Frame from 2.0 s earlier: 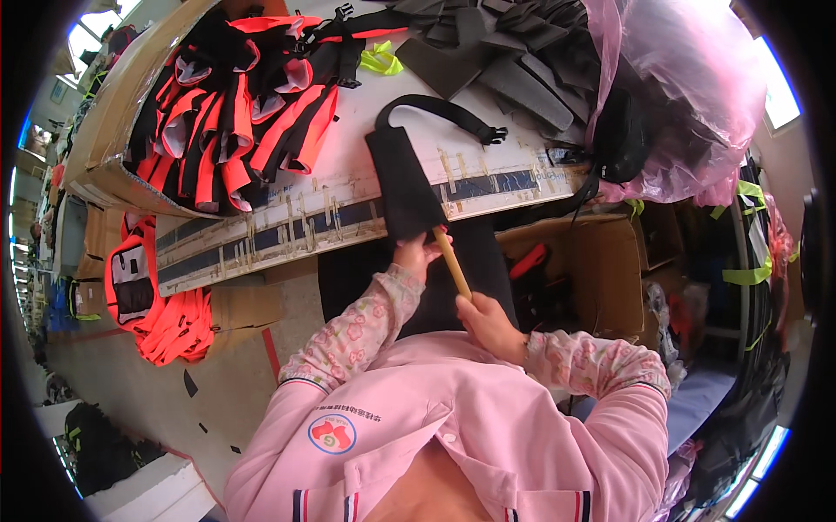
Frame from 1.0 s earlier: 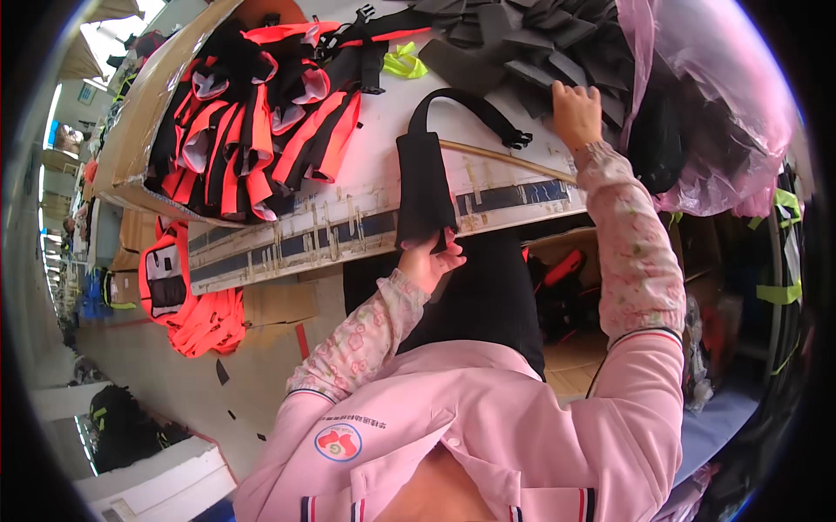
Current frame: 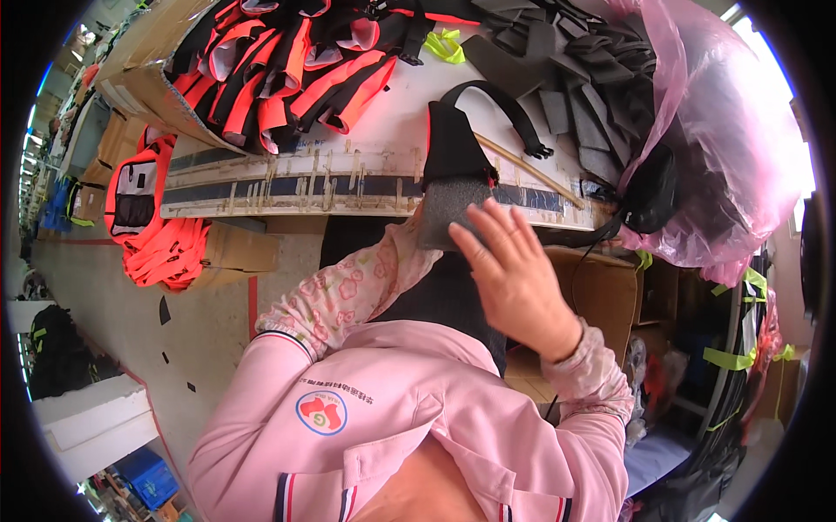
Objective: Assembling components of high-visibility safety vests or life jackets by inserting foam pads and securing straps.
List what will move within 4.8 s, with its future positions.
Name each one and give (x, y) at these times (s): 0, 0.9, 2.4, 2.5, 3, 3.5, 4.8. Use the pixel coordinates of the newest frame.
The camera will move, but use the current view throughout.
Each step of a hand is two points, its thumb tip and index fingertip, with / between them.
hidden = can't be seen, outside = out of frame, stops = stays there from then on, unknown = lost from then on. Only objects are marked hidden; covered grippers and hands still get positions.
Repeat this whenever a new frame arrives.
black and neon-orange belt pouch with buckle strap: (456, 146) (453, 181) (467, 178) (462, 174) (458, 174) (447, 168) (504, 121)
left hand: (444, 195)/(468, 193) (439, 249)/(438, 232) (437, 228)/(440, 231) (455, 223)/(460, 226) (437, 223)/(449, 229) (444, 236)/(446, 241) (435, 151)/(471, 169)
right hand: (488, 268)/(462, 223) (429, 247)/(436, 249) (433, 244)/(425, 228) (454, 231)/(449, 197) (454, 245)/(451, 211) (427, 226)/(446, 183) (538, 181)/(537, 174)

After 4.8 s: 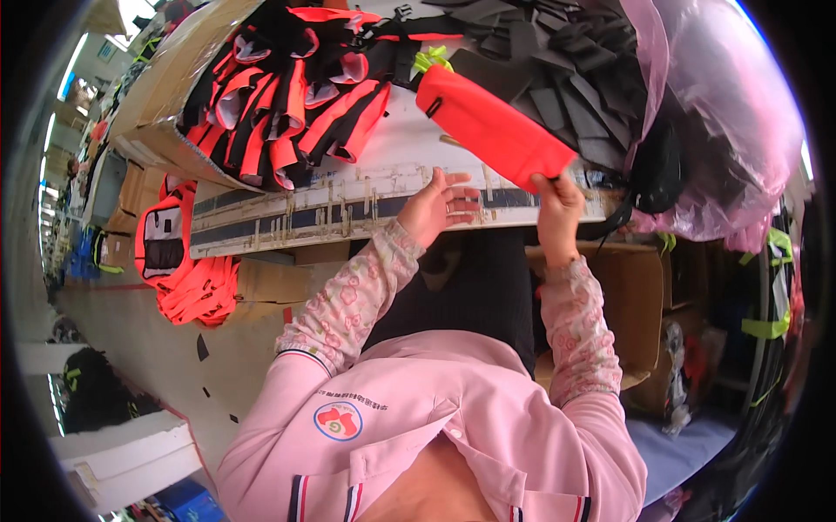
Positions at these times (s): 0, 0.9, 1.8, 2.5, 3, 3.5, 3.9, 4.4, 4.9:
black and neon-orange belt pouch with buckle strap: (494, 128) (581, 161) (557, 299) hidden hidden hidden hidden hidden hidden
black and neon-orange belt pouch with buckle strap: (428, 29) (428, 29) (428, 29) (439, 29) outside outside outside (464, 181) (457, 161)
left hand: (433, 167)/(471, 179) (438, 196)/(488, 203) (394, 124)/(392, 120) (430, 31)/(406, 28) outside outside outside (455, 157)/(455, 146) (442, 173)/(433, 153)
right hand: (536, 179)/(534, 173) (642, 207)/(643, 188) (566, 290)/(563, 277) (513, 183)/(516, 184) (514, 181)/(516, 180) (512, 175)/(515, 174) (513, 176)/(516, 175) (520, 173)/(520, 165) (488, 193)/(483, 168)

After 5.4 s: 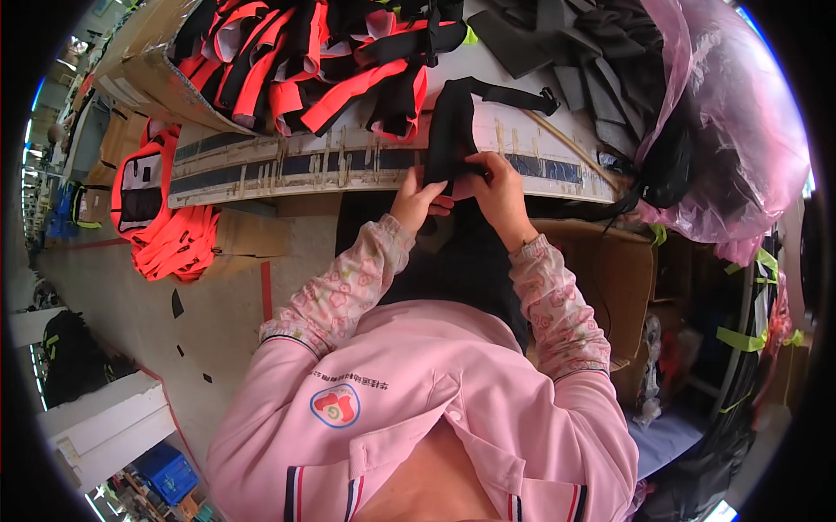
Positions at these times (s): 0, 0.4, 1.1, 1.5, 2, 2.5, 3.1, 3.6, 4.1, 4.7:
wooden stick: (564, 138) (564, 138) (564, 138) (564, 138) (564, 138) (564, 138) (564, 146) (575, 161) (534, 255) (525, 268)
black and neon-orange belt pouch with buckle strap: (451, 138) (453, 143) (443, 146) (439, 148) (437, 134) (446, 141) (454, 147) (466, 144) (476, 149) (476, 150)
left hand: (445, 184)/(439, 173) (425, 183)/(426, 178) (433, 198)/(447, 207) (442, 188)/(458, 194) (448, 184)/(462, 188) (474, 194)/(487, 200) (452, 193)/(466, 194) (463, 195)/(476, 196) stops
right hand: (478, 180)/(473, 162) (470, 192)/(478, 175) (458, 196)/(472, 176) (463, 197)/(471, 175) (429, 157)/(447, 113) (433, 166)/(442, 125) (601, 184)/(601, 176) (596, 227)/(596, 228) (575, 314)/(577, 323) (565, 330)/(565, 341)

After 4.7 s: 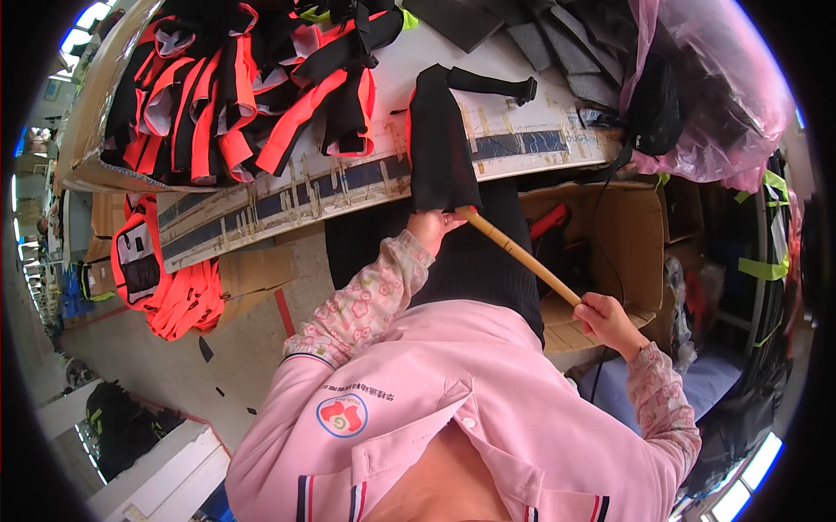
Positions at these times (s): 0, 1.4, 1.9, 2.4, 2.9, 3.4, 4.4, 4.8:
wooden stick: (522, 257) (466, 224) (455, 196) (470, 199) (475, 233) (453, 208) (477, 216) (481, 220)
black and neon-orange belt pouch with buckle strap: (440, 146) (442, 150) (444, 146) (458, 135) (444, 137) (433, 143) (437, 144) (435, 151)
left hand: (444, 198)/(457, 193) (458, 194)/(474, 204) (468, 203)/(478, 210) (463, 191)/(479, 199) (459, 192)/(472, 196) (454, 207)/(453, 216) (458, 196)/(471, 210) (462, 207)/(469, 219)
right hand: (578, 310)/(580, 321) (481, 260)/(480, 282) (468, 242)/(466, 263) (470, 219)/(466, 237) (497, 287)/(493, 306) (454, 217)/(456, 237) (481, 242)/(485, 255) (466, 221)/(471, 233)

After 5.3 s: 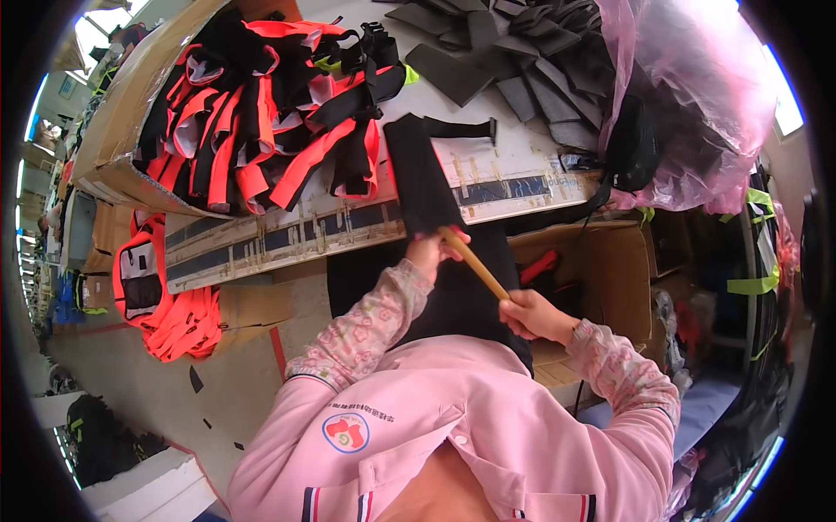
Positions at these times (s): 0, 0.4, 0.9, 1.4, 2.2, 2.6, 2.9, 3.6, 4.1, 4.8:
wooden stick: (475, 264) (521, 161) hidden hidden (547, 177) stops
black and neon-orange belt pouch with buckle strap: (422, 177) (423, 179) (415, 182) (415, 177) (426, 151) (442, 153) (454, 160) (459, 194) (464, 186) (446, 187)
dark grey foam pad: (449, 73) (449, 73) (449, 73) (443, 68) (526, 208) (513, 261) (461, 237) hidden hidden hidden
left hand: (443, 223)/(457, 230) (443, 221)/(454, 227) (438, 227)/(446, 231) (437, 224)/(447, 227) (448, 183)/(464, 188) (463, 186)/(482, 188) (467, 209)/(482, 203) (469, 266)/(468, 252) (474, 264)/(473, 254) (439, 249)/(436, 232)
right hand: (504, 302)/(509, 318) (542, 223)/(538, 236) (484, 105)/(474, 93) (476, 100)/(464, 84) (625, 182)/(612, 158) (543, 261)/(520, 237) (484, 247)/(465, 219) (452, 257)/(457, 258) (450, 245)/(451, 249) (427, 250)/(433, 256)

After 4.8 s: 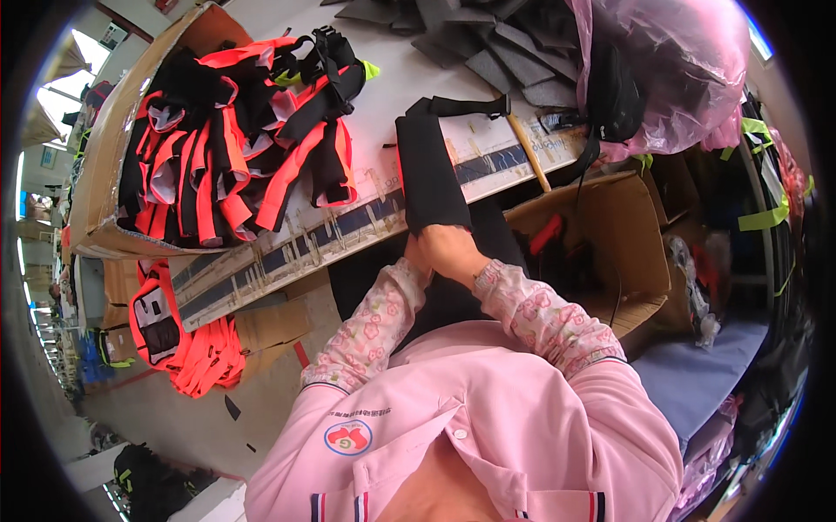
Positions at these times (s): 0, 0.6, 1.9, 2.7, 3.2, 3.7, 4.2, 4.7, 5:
black and neon-orange belt pouch with buckle strap: (431, 174) (415, 176) (406, 167) (423, 168) (500, 163) (505, 179) (583, 180) (574, 271) hidden
black and neon-orange belt pouch with buckle strap: (333, 167) (333, 167) (333, 167) (333, 167) (333, 167) (333, 167) (333, 167) (332, 170) (384, 155)
left hand: (438, 236)/(432, 220) (425, 230)/(431, 223) (424, 227)/(434, 237) (431, 218)/(444, 229) (411, 159)/(439, 147) (403, 170)/(453, 166) (447, 232)/(459, 242) (324, 195)/(323, 175) (398, 216)/(411, 208)
right hand: (422, 242)/(430, 246) (422, 248)/(422, 245) (394, 205)/(399, 156) (455, 224)/(441, 203) (561, 193)/(550, 169) (559, 210)/(546, 187) (651, 187)/(647, 171) (599, 248)/(588, 231) (457, 183)/(459, 156)

